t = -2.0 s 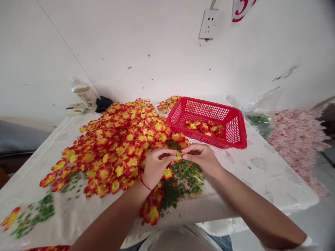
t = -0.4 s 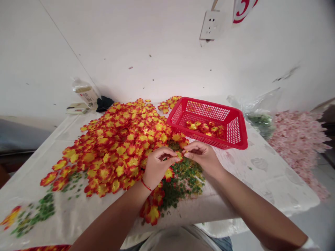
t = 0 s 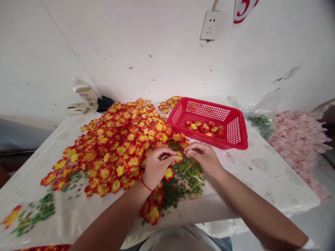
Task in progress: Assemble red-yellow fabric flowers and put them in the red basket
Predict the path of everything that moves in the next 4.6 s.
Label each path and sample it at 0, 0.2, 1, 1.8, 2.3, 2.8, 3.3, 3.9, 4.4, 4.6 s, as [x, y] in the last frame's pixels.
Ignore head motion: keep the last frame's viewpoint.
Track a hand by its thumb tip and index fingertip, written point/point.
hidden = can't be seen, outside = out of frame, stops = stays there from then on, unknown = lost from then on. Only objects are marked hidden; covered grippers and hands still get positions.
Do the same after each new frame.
small yellow-green flower stamen: [182, 152] [183, 152] [185, 151] [185, 150] [186, 151] [186, 149] [186, 151] [186, 150] [187, 153] [190, 153]
left hand: [179, 156]/[175, 156] [177, 154]/[178, 154] [178, 153]/[179, 152] [179, 154]/[180, 154] [182, 159]/[174, 161] [177, 154]/[180, 156] [181, 158]/[179, 161] [177, 156]/[182, 157] [178, 157]/[178, 162] [176, 156]/[181, 163]
right hand: [185, 151]/[184, 151] [184, 152]/[186, 151] [185, 150]/[187, 151] [187, 149]/[186, 151] [185, 151]/[189, 153] [187, 148]/[186, 152] [185, 151]/[190, 152] [186, 149]/[186, 151] [186, 155]/[194, 153] [190, 154]/[199, 153]

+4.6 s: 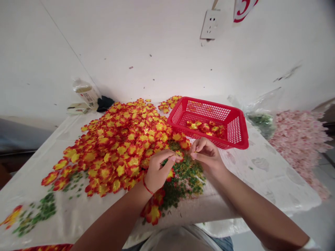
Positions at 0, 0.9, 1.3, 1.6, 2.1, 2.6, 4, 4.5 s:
small yellow-green flower stamen: [190, 153] [184, 150] [184, 150] [183, 150] [182, 150] [183, 150] [183, 152] [185, 153]
left hand: [177, 155]/[181, 162] [180, 157]/[181, 156] [178, 155]/[181, 155] [177, 154]/[179, 153] [177, 153]/[180, 153] [177, 154]/[179, 154] [178, 154]/[180, 154] [177, 155]/[175, 156]
right hand: [190, 154]/[199, 153] [185, 153]/[185, 148] [186, 150]/[184, 147] [184, 152]/[183, 148] [184, 151]/[183, 148] [184, 151]/[184, 149] [184, 153]/[184, 149] [184, 154]/[186, 153]

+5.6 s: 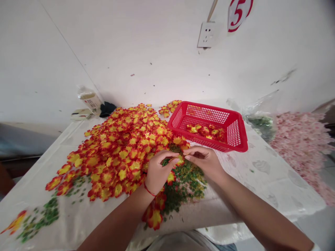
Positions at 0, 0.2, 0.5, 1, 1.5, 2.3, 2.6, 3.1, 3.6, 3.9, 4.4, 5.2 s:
left hand: [178, 158]/[178, 157] [179, 159]/[179, 158] [181, 160]/[182, 160] [178, 159]/[182, 159] [180, 160]/[181, 159] [177, 160]/[178, 160] [178, 160]/[179, 161] [177, 159]/[178, 160] [177, 159]/[177, 159] [177, 159]/[177, 160] [178, 160]/[178, 161] [176, 162]/[177, 165]
right hand: [184, 157]/[183, 152] [185, 155]/[185, 153] [184, 157]/[184, 154] [183, 159]/[182, 157] [182, 158]/[186, 157] [182, 158]/[186, 157] [182, 159]/[187, 158] [183, 157]/[189, 156] [183, 157]/[190, 156] [183, 158]/[189, 156] [183, 158]/[189, 157] [182, 161]/[190, 159]

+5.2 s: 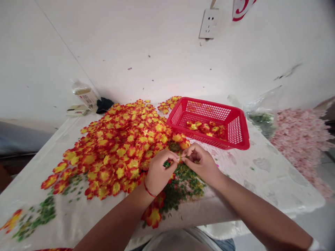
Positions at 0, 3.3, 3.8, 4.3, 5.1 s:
right hand: [181, 159]/[189, 157] [190, 154]/[187, 152] stops

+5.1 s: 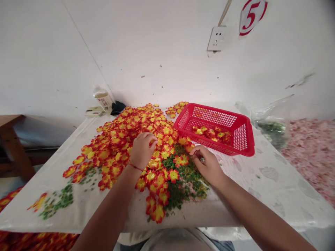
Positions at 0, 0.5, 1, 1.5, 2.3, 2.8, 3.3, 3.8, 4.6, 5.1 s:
red-yellow fabric petal: hidden hidden hidden [157, 139] [160, 143] [164, 148] [170, 150] [170, 152] [167, 155] [150, 151]
left hand: [155, 141]/[156, 141] [156, 143]/[158, 142] [155, 140]/[157, 139] [157, 139]/[156, 139] [161, 143]/[156, 152] [170, 150]/[167, 148] [169, 148]/[155, 163] [171, 151]/[167, 163] [169, 155]/[164, 166] [153, 149]/[155, 146]

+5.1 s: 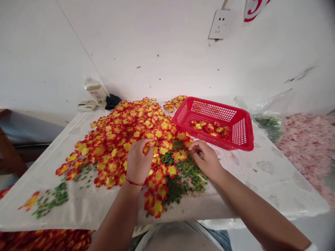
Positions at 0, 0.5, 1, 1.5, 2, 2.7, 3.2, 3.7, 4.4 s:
left hand: [150, 146]/[153, 142] [157, 147]/[150, 134] [156, 147]/[152, 140] [147, 145]/[146, 135] [149, 144]/[153, 140] [150, 145]/[154, 143] [153, 146]/[158, 145] stops
right hand: [194, 153]/[190, 150] [194, 153]/[190, 151] [194, 153]/[190, 151] [196, 152]/[192, 150] [205, 145]/[202, 146] [209, 159]/[209, 159] [206, 154]/[205, 155] [205, 159]/[202, 161] [204, 160]/[201, 161]

